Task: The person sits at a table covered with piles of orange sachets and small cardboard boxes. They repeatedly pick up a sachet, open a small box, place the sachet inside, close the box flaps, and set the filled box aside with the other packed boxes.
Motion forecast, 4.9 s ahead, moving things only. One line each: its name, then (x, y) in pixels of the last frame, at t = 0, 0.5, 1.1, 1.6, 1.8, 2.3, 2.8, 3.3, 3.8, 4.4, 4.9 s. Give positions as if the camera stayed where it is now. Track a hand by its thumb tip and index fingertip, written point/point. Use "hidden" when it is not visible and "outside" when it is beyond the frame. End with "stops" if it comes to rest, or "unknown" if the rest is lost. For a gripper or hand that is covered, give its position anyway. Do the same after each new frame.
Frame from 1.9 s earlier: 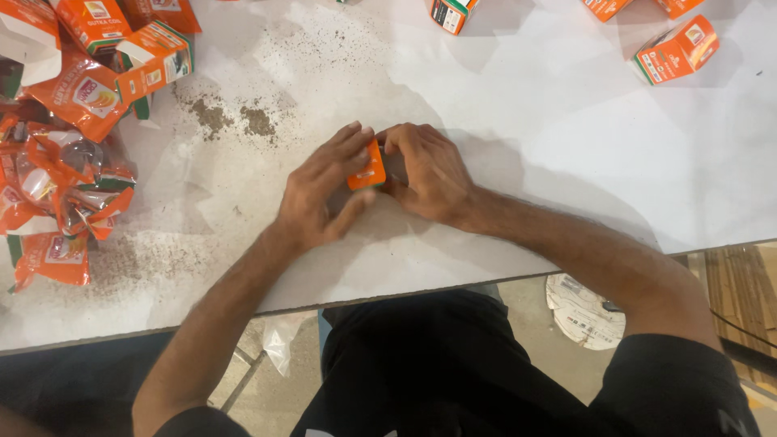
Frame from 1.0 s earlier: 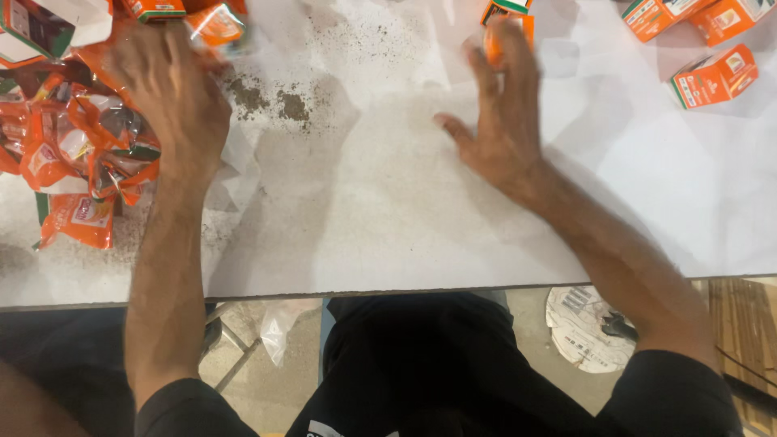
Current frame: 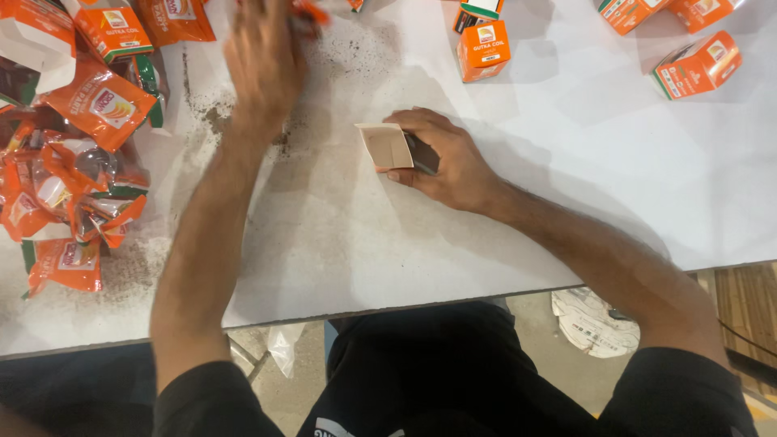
small orange cardboard box: (395, 148) (397, 159) (383, 155) (377, 161) (377, 158) (384, 163) (389, 164) (581, 30) (581, 30) hidden hidden
small orange cardboard box: hidden hidden hidden hidden (185, 50) (185, 50) (185, 50) (209, 55) (394, 135) (409, 168) (399, 164)
orange sachet: (307, 15) (387, 179) (392, 156) (374, 163) (374, 168) hidden hidden hidden hidden hidden hidden
orange sachet: hidden (255, 13) (255, 13) (255, 13) (255, 13) (255, 13) (255, 13) (255, 13) (320, 79) (394, 154) (397, 160)
left hand: (284, 9)/outside (379, 175)/(386, 158) (380, 154)/(367, 121) (352, 147)/(365, 146) (369, 157)/(369, 138) (378, 182)/(378, 163) (378, 187)/(381, 173) (230, 70)/(202, 14) (257, 24)/outside (372, 173)/(384, 159) (395, 177)/(388, 151)
right hand: (389, 178)/(389, 125) (391, 192)/(384, 141) (391, 194)/(396, 136) (386, 187)/(379, 148) (383, 187)/(395, 166) (389, 183)/(405, 152) (387, 189)/(388, 127) (402, 138)/(416, 70) (390, 166)/(392, 112) (397, 182)/(391, 142) (399, 185)/(398, 142)

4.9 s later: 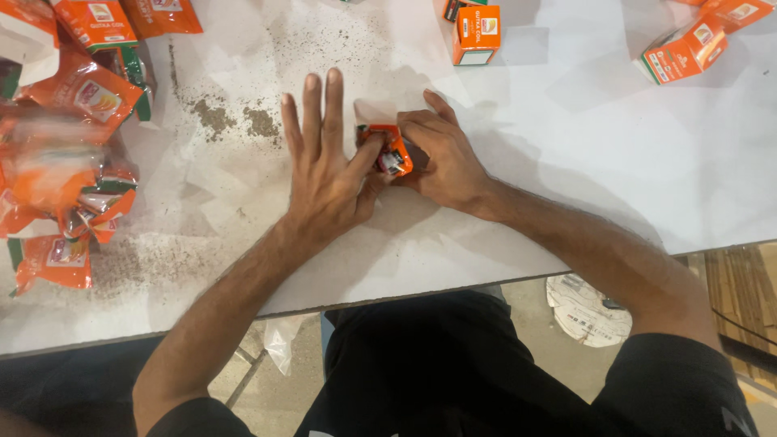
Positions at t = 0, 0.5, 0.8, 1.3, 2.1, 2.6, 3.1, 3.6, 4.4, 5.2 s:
small orange cardboard box: (387, 148) (379, 142) (383, 136) (364, 142) (384, 142) (379, 146) (383, 144) (436, 63) hidden hidden
small orange cardboard box: (51, 168) (51, 168) (51, 168) (51, 168) (51, 168) (51, 168) (51, 168) (51, 168) (367, 146) (381, 150)
orange sachet: (387, 151) (382, 146) (380, 141) (369, 134) hidden hidden hidden hidden hidden hidden
orange sachet: hidden hidden hidden hidden hidden hidden hidden hidden (210, 6) (376, 158)
left hand: (387, 169)/(379, 143) (383, 167)/(382, 145) (372, 150)/(335, 111) (361, 141)/(361, 125) (373, 158)/(374, 134) (376, 163)/(373, 146) (375, 159)/(370, 150) (285, 197)/(232, 164) (186, 23)/outside (382, 182)/(378, 148)
right hand: (391, 177)/(389, 134) (391, 178)/(385, 127) (385, 173)/(386, 119) (402, 164)/(377, 122) (397, 159)/(400, 132) (397, 163)/(396, 133) (390, 163)/(391, 133) (421, 94)/(426, 41) (374, 179)/(370, 115) (385, 183)/(376, 131)

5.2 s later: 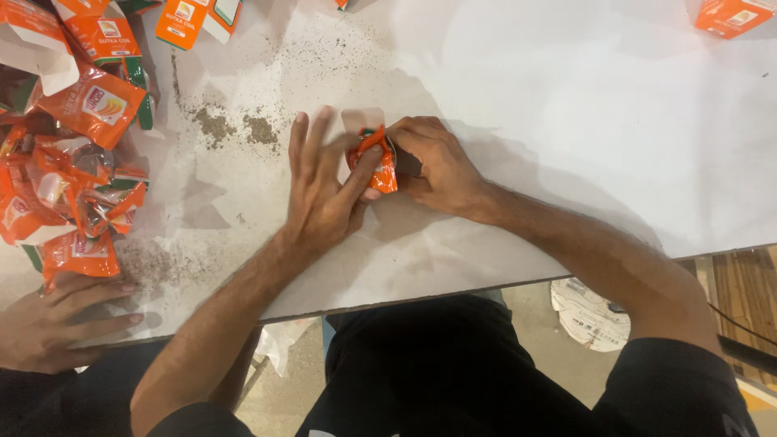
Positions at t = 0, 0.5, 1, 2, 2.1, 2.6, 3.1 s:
small orange cardboard box: (379, 155) (365, 144) (366, 138) (381, 146) (380, 146) outside outside
small orange cardboard box: (221, 17) (221, 17) (221, 17) (221, 17) (221, 17) (314, 39) (408, 86)
orange sachet: (375, 163) (367, 146) (366, 143) hidden hidden hidden hidden
left hand: (382, 186)/(377, 153) (362, 152)/(335, 113) (341, 156)/(365, 133) (385, 172)/(372, 162) (380, 171)/(371, 155) (324, 53)/(297, 17) unknown
right hand: (385, 187)/(376, 136) (386, 180)/(384, 114) (392, 169)/(373, 127) (388, 169)/(389, 124) (393, 162)/(390, 115) (394, 140)/(396, 75) (402, 123)/(420, 72)

